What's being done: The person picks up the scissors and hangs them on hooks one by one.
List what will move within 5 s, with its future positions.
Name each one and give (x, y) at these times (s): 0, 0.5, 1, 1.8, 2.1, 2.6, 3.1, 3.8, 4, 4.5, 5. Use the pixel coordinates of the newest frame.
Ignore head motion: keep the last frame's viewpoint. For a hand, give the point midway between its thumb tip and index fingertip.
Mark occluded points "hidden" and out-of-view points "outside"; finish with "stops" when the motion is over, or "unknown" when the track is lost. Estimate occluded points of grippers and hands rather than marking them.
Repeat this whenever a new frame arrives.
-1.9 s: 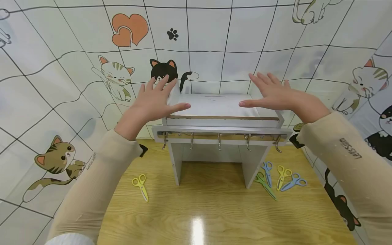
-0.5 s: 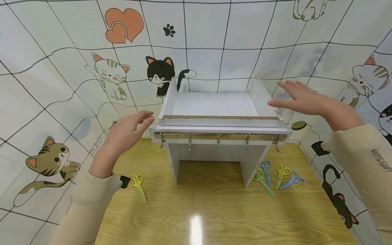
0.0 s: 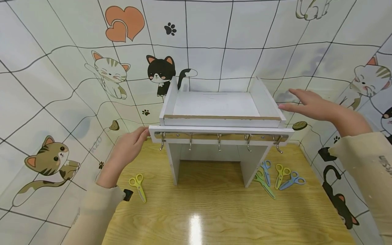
green scissors: (263, 182) (263, 182) (263, 182) (263, 182) (263, 182) (263, 182) (263, 182) (263, 182) (262, 181) (263, 182) (272, 173)
left hand: (151, 130) (168, 150) (175, 151) stops
right hand: (288, 95) (292, 104) (291, 124) (280, 157) (274, 169) (269, 181) (268, 186) (270, 191) (271, 193) (272, 193) (284, 186)

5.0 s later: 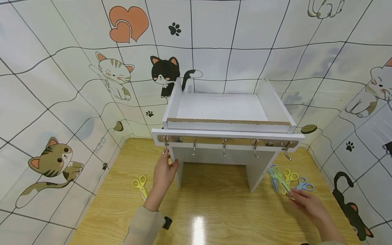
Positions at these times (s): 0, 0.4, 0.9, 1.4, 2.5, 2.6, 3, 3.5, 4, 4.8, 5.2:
green scissors: (280, 179) (296, 165) (311, 153) (325, 145) (300, 171) (299, 170) (291, 171) (285, 171) (284, 169) (280, 166) (278, 162)
right hand: (292, 193) (307, 182) (321, 171) (330, 166) (308, 183) (307, 183) (302, 184) (298, 185) (296, 185) stops

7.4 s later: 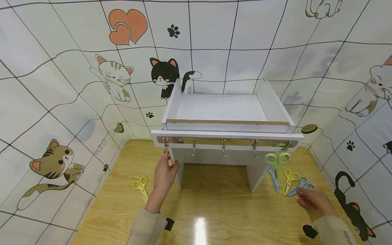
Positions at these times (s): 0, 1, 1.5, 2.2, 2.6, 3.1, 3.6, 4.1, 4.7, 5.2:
blue scissors: (302, 187) (302, 188) (303, 188) (307, 181) (311, 176) (315, 163) (328, 150) (327, 148) (297, 155) (275, 165)

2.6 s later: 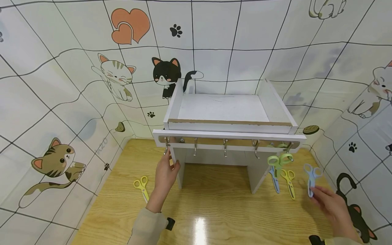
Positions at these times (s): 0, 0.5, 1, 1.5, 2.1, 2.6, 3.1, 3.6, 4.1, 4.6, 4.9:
blue scissors: (312, 178) (317, 164) (331, 151) (330, 149) (299, 156) (276, 166) (264, 171) (256, 171) (256, 170) (253, 167) (249, 162)
right hand: (314, 188) (320, 176) (329, 165) (327, 165) (304, 174) (285, 182) (274, 186) (269, 186) (269, 186) (269, 188) (271, 190)

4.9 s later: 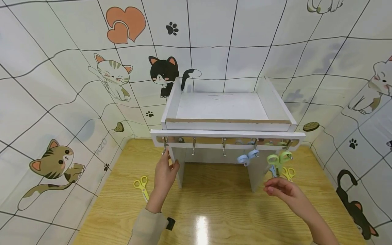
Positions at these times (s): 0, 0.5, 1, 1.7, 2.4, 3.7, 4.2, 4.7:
yellow scissors: (288, 175) (288, 175) (288, 175) (288, 175) (289, 179) hidden hidden (309, 146)
right hand: (271, 188) (276, 188) (287, 185) (296, 182) (294, 189) unknown

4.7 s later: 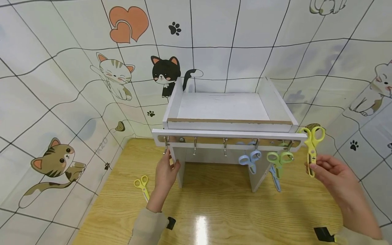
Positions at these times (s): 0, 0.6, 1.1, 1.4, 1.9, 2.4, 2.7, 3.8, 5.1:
yellow scissors: (312, 146) (318, 139) (285, 149) (271, 159) (240, 170) (231, 171) (229, 170) (220, 159) (220, 159)
right hand: (315, 163) (316, 159) (291, 169) (278, 177) (253, 185) (245, 185) (243, 184) (257, 184) (283, 187)

